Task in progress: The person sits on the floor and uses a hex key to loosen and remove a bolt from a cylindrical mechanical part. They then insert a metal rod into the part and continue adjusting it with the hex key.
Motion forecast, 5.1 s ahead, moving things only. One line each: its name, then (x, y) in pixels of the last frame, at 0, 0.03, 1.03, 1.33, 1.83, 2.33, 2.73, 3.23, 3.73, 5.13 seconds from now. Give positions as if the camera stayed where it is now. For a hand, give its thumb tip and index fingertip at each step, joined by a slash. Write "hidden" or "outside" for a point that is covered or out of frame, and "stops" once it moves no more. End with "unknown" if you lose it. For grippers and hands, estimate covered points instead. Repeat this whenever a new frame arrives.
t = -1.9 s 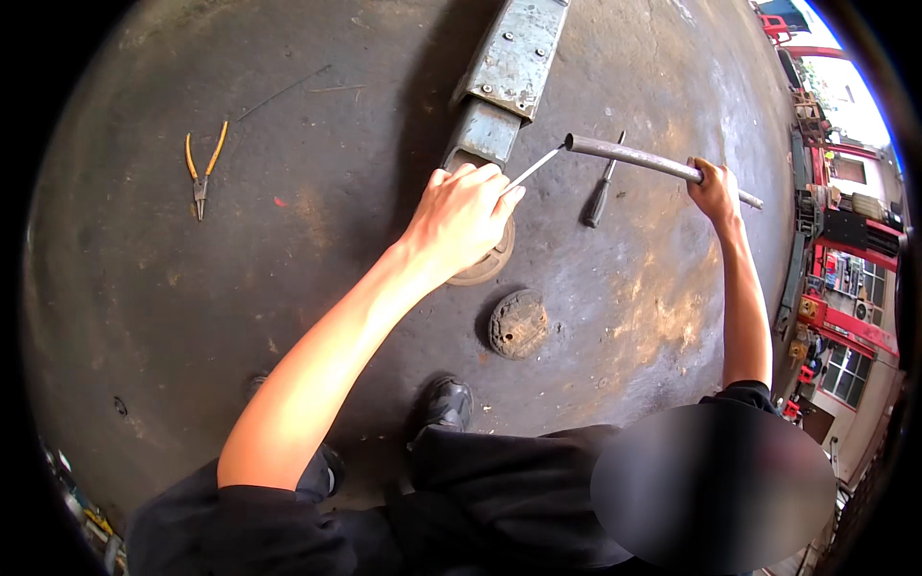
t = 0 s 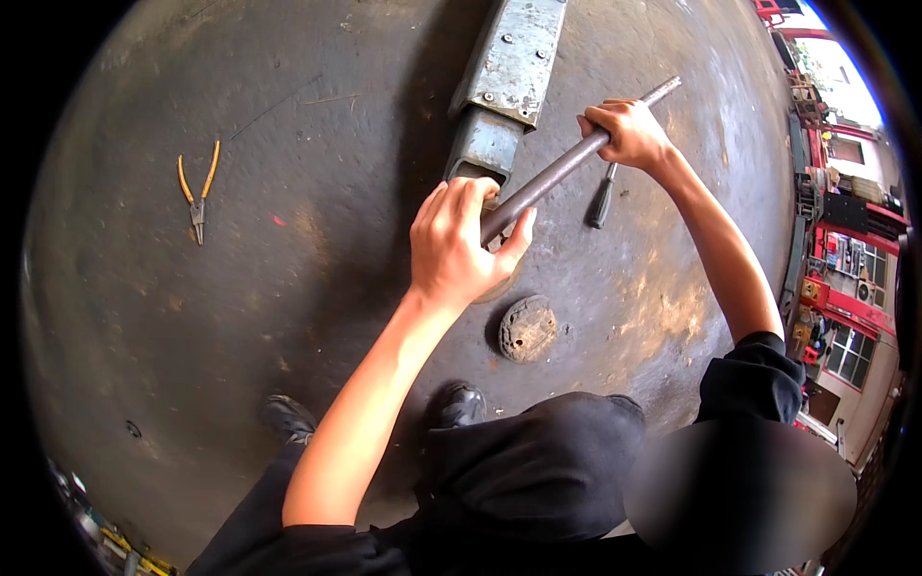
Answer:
long dark metal pipe: (576, 154) (577, 156) (591, 172) (587, 182) (592, 197) (591, 207) (590, 208) (592, 218) (606, 194) (571, 366)
left hand: (519, 213)/(497, 190) (522, 214)/(499, 193) (506, 225)/(497, 212) (501, 227)/(492, 211) (505, 229)/(494, 210) (503, 223)/(491, 207) (502, 221)/(488, 209) (498, 218)/(491, 207) (502, 222)/(497, 207) (623, 224)/(571, 208)
right hand: (603, 137)/(596, 128) (604, 137)/(597, 128) (650, 119)/(671, 134) (655, 130)/(672, 144) (664, 153)/(679, 167) (667, 170)/(682, 185) (665, 175)/(679, 186) (671, 189)/(682, 199) (692, 165)/(700, 169) (535, 430)/(558, 419)

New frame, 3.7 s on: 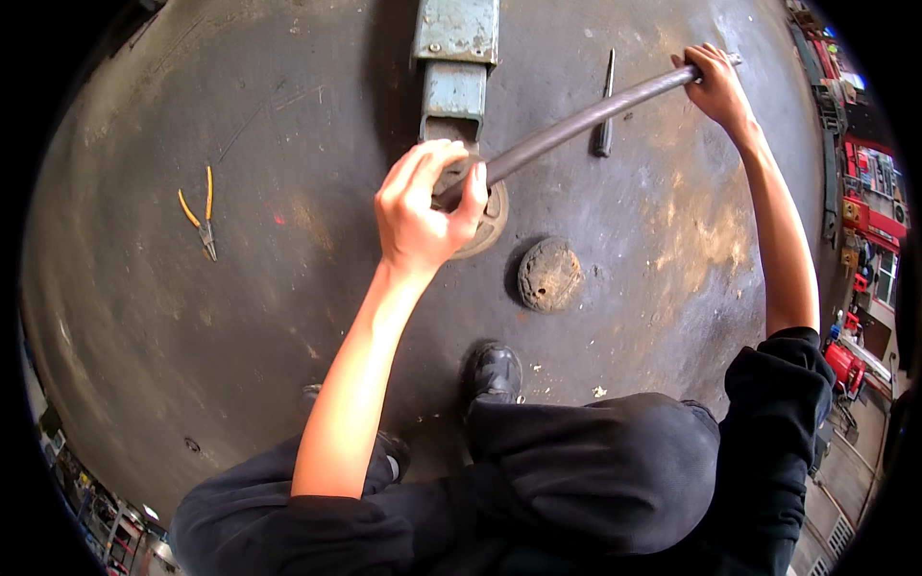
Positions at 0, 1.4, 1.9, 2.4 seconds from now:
long dark metal pipe: (594, 114) (613, 312) (621, 311) (622, 315)
silver hex key: hidden (626, 145) (316, 456) (296, 459)
left hand: (473, 164)/(465, 151) (595, 131)/(533, 130) (281, 478)/(249, 483) (290, 496)/(265, 495)
right hand: (688, 71)/(698, 73) (585, 384)/(607, 371) (595, 367)/(610, 360) (607, 340)/(617, 342)

